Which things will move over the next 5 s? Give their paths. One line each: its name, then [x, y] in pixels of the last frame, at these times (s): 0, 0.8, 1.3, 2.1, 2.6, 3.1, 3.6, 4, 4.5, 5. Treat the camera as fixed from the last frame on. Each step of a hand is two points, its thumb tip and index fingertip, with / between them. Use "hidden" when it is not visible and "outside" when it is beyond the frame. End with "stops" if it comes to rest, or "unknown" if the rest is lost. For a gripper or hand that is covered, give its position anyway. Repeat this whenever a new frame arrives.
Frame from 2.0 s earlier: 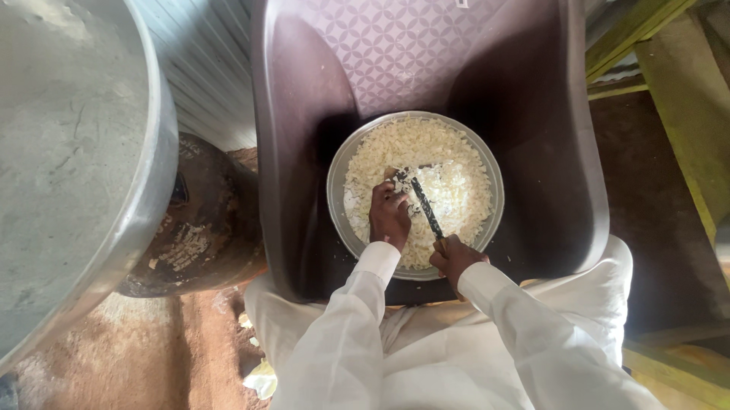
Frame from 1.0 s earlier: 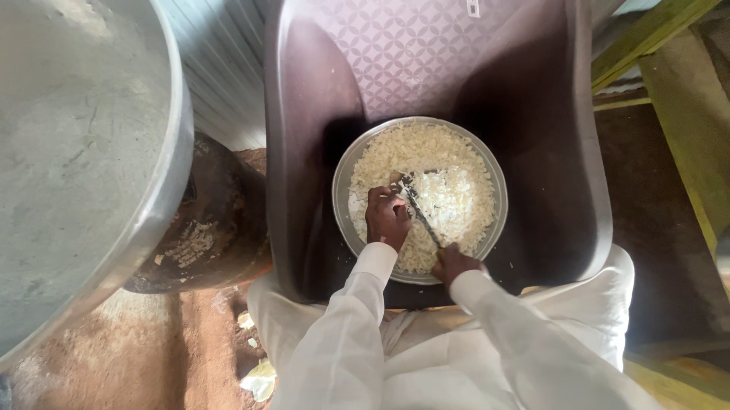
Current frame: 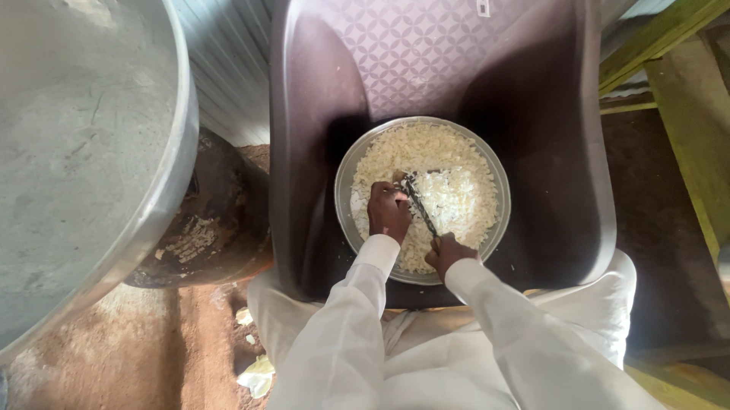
dark-bladed knife with wooden handle: [429, 223] [432, 226] [430, 226] [490, 243] [465, 229] [438, 216] [440, 215] [440, 224] [439, 219] [441, 216]
left hand: [402, 201]/[404, 200] [407, 206]/[410, 205] [405, 207]/[410, 206] [450, 202]/[461, 185] [428, 198]/[432, 183] [409, 200]/[414, 185] [409, 200]/[415, 193] [405, 201]/[406, 192] [403, 202]/[407, 196] [402, 193]/[397, 185]
right hand: [427, 252]/[444, 245] [430, 258]/[444, 249] [429, 259]/[441, 250] [482, 279]/[490, 277] [459, 268]/[464, 260] [435, 244]/[439, 245] [438, 248]/[447, 245] [442, 257]/[454, 250] [440, 251]/[452, 244] [436, 249]/[448, 246]

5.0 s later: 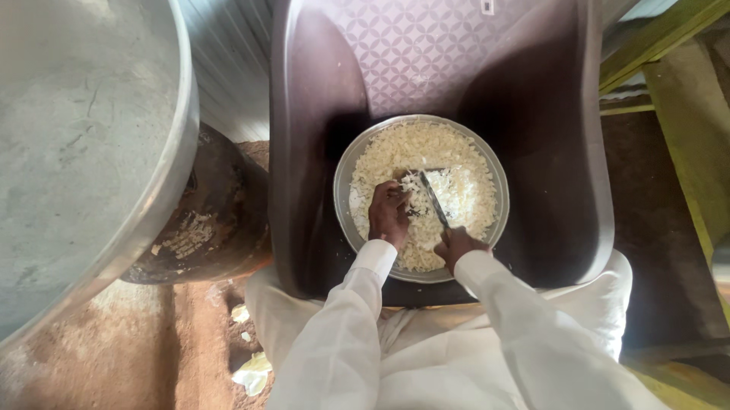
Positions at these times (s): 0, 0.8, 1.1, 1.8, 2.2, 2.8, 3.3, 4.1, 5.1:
dark-bladed knife with wooden handle: [440, 215] [429, 221] [430, 221] [420, 234] [436, 230] [437, 222] [447, 228] [447, 237] [505, 233]
left hand: [402, 191]/[398, 183] [376, 209]/[379, 199] [376, 227]/[378, 218] [367, 245]/[370, 236] [370, 246]/[372, 237] [377, 258]/[377, 249] [378, 260]/[379, 250] [376, 259]/[377, 249] [446, 244]/[436, 207]
right hand: [435, 248]/[448, 245] [429, 252]/[443, 244] [431, 253]/[444, 248] [424, 267]/[440, 256] [441, 249]/[444, 256] [436, 255]/[444, 247] [444, 259]/[458, 252] [444, 270]/[461, 260] [497, 272]/[500, 263]

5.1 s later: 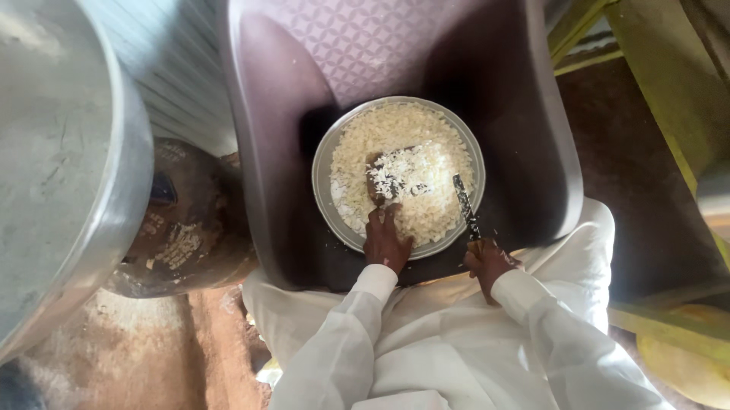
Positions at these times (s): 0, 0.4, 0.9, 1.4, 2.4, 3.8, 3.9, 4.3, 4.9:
dark-bladed knife with wooden handle: [470, 219] [463, 216] [465, 224] [480, 231] [479, 233] [476, 235] stops
left hand: [412, 239]/[395, 205] [403, 237]/[402, 218] [414, 240]/[406, 230] [444, 181]/[455, 152] [381, 185]/[383, 166] [420, 252]/[381, 218] [423, 248]/[392, 215] [419, 248]/[426, 220] [411, 235]/[413, 225]
right hand: [467, 258]/[471, 249] [461, 253]/[469, 245] [461, 262]/[468, 256] [470, 269]/[475, 262] [469, 268]/[473, 266] [465, 264]/[468, 263] stops

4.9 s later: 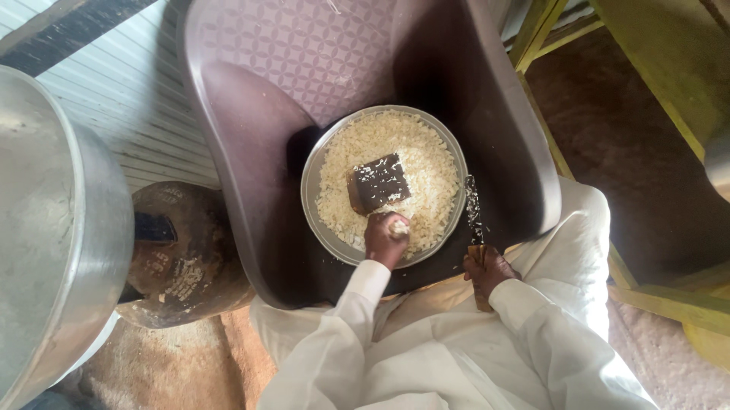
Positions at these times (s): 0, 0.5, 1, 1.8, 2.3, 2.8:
dark-bladed knife with wooden handle: [476, 227] [476, 229] [474, 227] [448, 221] [432, 212] [431, 210]
handful of chopped cabbage: [397, 227] [387, 174] [387, 178] [389, 178] [386, 179] [380, 180]
left hand: [405, 235]/[405, 225] [396, 179]/[393, 170] [383, 187]/[390, 171] [376, 195]/[386, 163] [368, 196]/[379, 164] [362, 202]/[365, 156]
right hand: [465, 261]/[470, 259] [466, 262]/[471, 262] [466, 261]/[471, 259] [445, 256]/[453, 250] [426, 242]/[432, 240] [428, 242]/[437, 237]

